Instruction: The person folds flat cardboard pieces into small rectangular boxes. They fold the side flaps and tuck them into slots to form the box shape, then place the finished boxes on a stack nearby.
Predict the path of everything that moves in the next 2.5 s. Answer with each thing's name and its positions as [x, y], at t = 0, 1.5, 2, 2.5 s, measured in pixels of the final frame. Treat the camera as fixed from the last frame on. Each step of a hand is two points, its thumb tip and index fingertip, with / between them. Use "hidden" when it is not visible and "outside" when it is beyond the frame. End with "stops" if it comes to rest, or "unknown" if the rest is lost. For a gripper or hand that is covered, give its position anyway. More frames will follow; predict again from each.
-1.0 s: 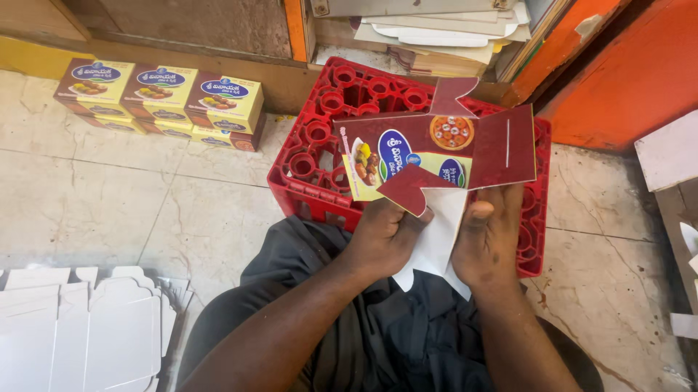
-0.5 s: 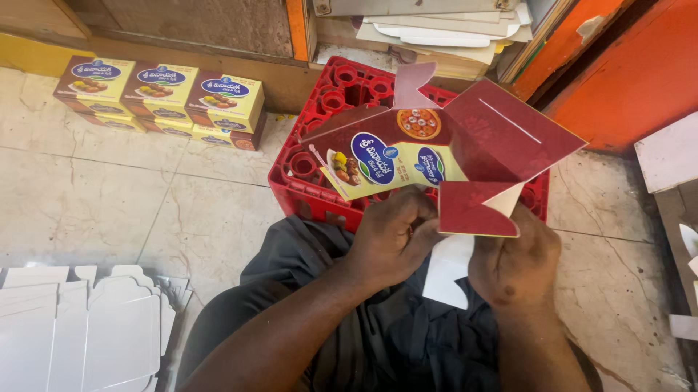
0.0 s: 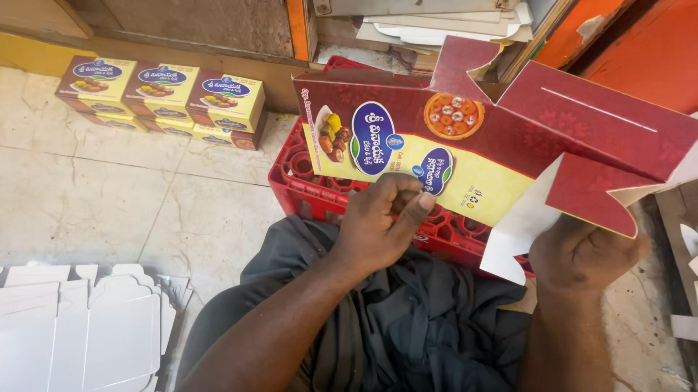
maroon and yellow cardboard box blank: [491, 152] [411, 133] [435, 137] [426, 150]
left hand: [430, 202]/[417, 187] [373, 160]/[357, 157] [393, 179]/[392, 167] [400, 189]/[398, 182]
right hand: [598, 182]/[575, 177] [449, 229]/[474, 177] [506, 208]/[499, 177] [458, 197]/[459, 196]

